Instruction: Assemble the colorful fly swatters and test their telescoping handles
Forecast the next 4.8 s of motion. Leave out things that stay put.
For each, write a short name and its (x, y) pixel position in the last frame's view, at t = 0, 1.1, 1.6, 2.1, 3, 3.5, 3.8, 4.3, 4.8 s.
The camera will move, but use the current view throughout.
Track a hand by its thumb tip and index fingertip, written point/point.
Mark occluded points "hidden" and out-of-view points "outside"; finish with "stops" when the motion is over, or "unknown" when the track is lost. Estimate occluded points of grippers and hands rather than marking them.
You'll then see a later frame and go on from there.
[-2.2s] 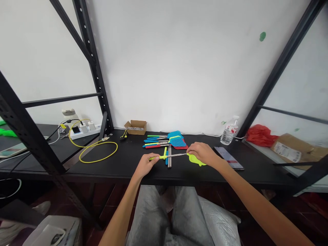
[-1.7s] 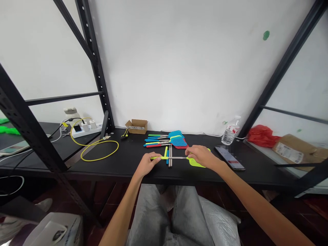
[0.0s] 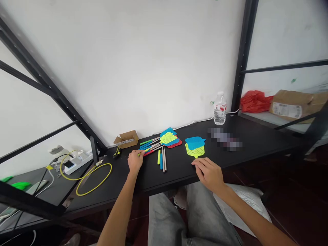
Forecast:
yellow swatter head: (195, 150) (195, 150) (195, 152) (199, 149) (183, 145) (182, 142) (186, 137) stops
blue swatter head: (195, 142) (195, 142) (194, 144) (206, 138) (195, 153) stops
metal telescoping rod: (165, 159) (165, 159) (165, 159) (164, 156) (164, 160) (143, 151) (162, 154) (166, 158) (167, 159)
left hand: (144, 151)/(144, 151) (159, 159)/(157, 162) (157, 161)/(156, 163) (167, 163)/(162, 166) (158, 169)/(156, 175) (145, 164)/(149, 166) (152, 168)/(155, 171) (155, 168)/(158, 172) (155, 169)/(158, 173)
right hand: (198, 167)/(192, 165) (197, 149)/(203, 141) (198, 155)/(205, 148) (200, 155)/(209, 153) (183, 148)/(182, 148) (179, 146)/(179, 146) (181, 143)/(181, 143) (181, 144)/(182, 146) (181, 145)/(181, 147)

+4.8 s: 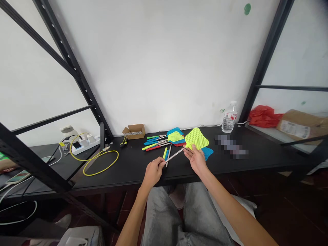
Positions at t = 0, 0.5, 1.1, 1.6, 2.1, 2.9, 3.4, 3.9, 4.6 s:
yellow swatter head: (196, 139) (196, 140) (195, 139) (196, 140) (211, 140) (211, 141) (209, 140) (205, 139) (200, 140)
metal telescoping rod: (174, 155) (174, 156) (174, 156) (175, 155) (184, 146) (184, 146) (182, 148) (180, 150) (177, 150)
left hand: (164, 162)/(166, 166) (165, 162)/(165, 165) (165, 163)/(167, 166) (165, 161)/(167, 163) (163, 157)/(162, 160) (156, 158)/(157, 157) (157, 159)/(157, 158) (158, 161)/(159, 159) (161, 161)/(160, 156)
right hand: (191, 144)/(191, 146) (191, 144)/(191, 146) (190, 144)/(188, 146) (192, 144)/(191, 146) (206, 143)/(205, 143) (205, 143)/(204, 144) (204, 143)/(203, 144) (200, 143)/(198, 145) (194, 145)/(192, 147)

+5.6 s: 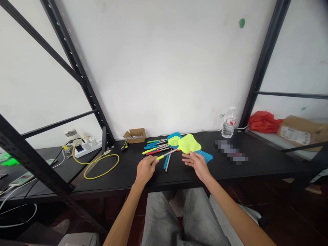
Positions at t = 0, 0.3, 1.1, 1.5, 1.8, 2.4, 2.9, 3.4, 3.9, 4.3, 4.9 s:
yellow swatter head: (189, 144) (175, 138) stops
metal telescoping rod: (171, 152) (162, 145) stops
metal telescoping rod: (169, 161) (169, 161) (169, 161) (170, 156) (171, 158) (181, 156) (192, 153) (192, 153) (192, 154) (186, 156) (185, 159)
yellow handle grip: (158, 159) (151, 150) stops
blue handle grip: (166, 162) (166, 162) (166, 162) (167, 160) (168, 161) (176, 160) (170, 157) (169, 158) (170, 159) (171, 161) (170, 163)
left hand: (157, 159)/(159, 158) (150, 149)/(151, 149) (153, 147)/(153, 146) (169, 163)/(163, 162) (167, 165)/(164, 165) (174, 166)/(173, 165) (168, 161)/(170, 161) (167, 161)/(170, 162) (168, 162)/(171, 162) (170, 164)/(172, 165) (172, 164)/(173, 165)
right hand: (190, 151)/(186, 153) (191, 151)/(186, 152) (192, 150)/(187, 152) (192, 151)/(186, 152) (190, 151)/(185, 153) (181, 157)/(179, 155) (195, 150)/(194, 152) (195, 150)/(194, 152) (195, 150)/(194, 152) (185, 155)/(183, 156) (183, 158)/(181, 161)

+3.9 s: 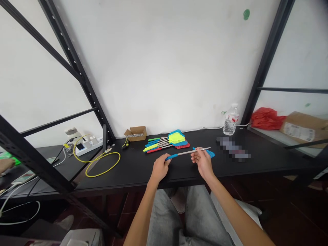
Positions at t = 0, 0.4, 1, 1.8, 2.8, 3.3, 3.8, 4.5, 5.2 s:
blue swatter head: (207, 153) (207, 153) (207, 153) (207, 153) (202, 155) (201, 160) (219, 147) (210, 155) (211, 156)
metal telescoping rod: (194, 152) (188, 154) (187, 157) (186, 155) (184, 155) (184, 155) (184, 155) (185, 155) (186, 157)
right hand: (197, 148)/(196, 150) (187, 152)/(185, 154) (184, 156)/(182, 159) (188, 153)/(186, 155) (199, 156)/(203, 144) (200, 162)/(204, 147) (217, 142)/(218, 129) (208, 160)/(209, 161) (209, 162)/(206, 157)

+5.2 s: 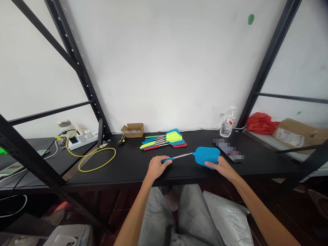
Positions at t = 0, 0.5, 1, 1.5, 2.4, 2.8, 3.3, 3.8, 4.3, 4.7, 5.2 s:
blue swatter head: (207, 156) (208, 157) (209, 159) (206, 159) (178, 135) (178, 137) (178, 137) (178, 138) (165, 139) stops
metal telescoping rod: (183, 156) (183, 156) (184, 161) (183, 162) (162, 140) (162, 141) (162, 140) (162, 143) (154, 151) (158, 157) (159, 154)
blue handle grip: (167, 160) (167, 160) (169, 163) (168, 163) hidden hidden hidden hidden hidden (152, 173) (156, 163)
bunch of colorful fly swatters: (165, 140) (165, 140) (165, 140) (165, 140) (165, 140) (166, 139) (166, 139) (166, 141) (153, 147) (151, 152) (149, 152)
left hand: (171, 160)/(172, 160) (172, 161)/(172, 160) (172, 164)/(173, 162) (175, 164)/(174, 164) (160, 142)/(158, 140) (163, 148)/(163, 135) (163, 146)/(162, 136) (165, 146)/(161, 138) (158, 153)/(149, 148) (157, 159)/(145, 149) (160, 161)/(152, 152)

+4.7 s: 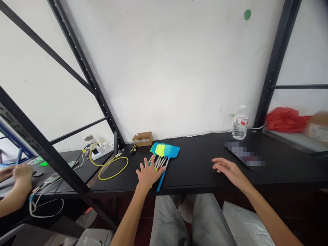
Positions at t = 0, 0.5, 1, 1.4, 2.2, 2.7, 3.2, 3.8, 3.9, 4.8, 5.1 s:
blue swatter head: (172, 151) (172, 149) (172, 148) (170, 148) (171, 147) (171, 147) (171, 137) (196, 144) (195, 144) (204, 142) (218, 138)
metal telescoping rod: (166, 165) (167, 162) (169, 160) (170, 160) (172, 158) (170, 159) (174, 150) (182, 157) (182, 157) (186, 157) (193, 154)
blue handle grip: (161, 181) (164, 170) (168, 176) (172, 175) (175, 171) (172, 173) (178, 168) (176, 164) (177, 164) hidden hidden
bunch of colorful fly swatters: (159, 159) (158, 159) (157, 158) (157, 159) (155, 158) (153, 159) stops
left hand: (165, 167)/(153, 157) (167, 169)/(160, 159) (169, 168)/(163, 159) (167, 169)/(165, 159) (164, 176)/(164, 166) (161, 176)/(162, 167) (172, 165)/(171, 159) (179, 164)/(177, 161) (181, 163)/(179, 162) (179, 163)/(179, 167) (180, 164)/(179, 167)
right hand: (217, 165)/(213, 162) (208, 167)/(205, 164) (169, 163)/(171, 161) (170, 164)/(171, 162) (172, 161)/(175, 165) (171, 162)/(173, 168) (174, 155)/(175, 159) (186, 148)/(183, 151) (185, 149)/(183, 152) (193, 146)/(193, 150) (207, 140)/(207, 144)

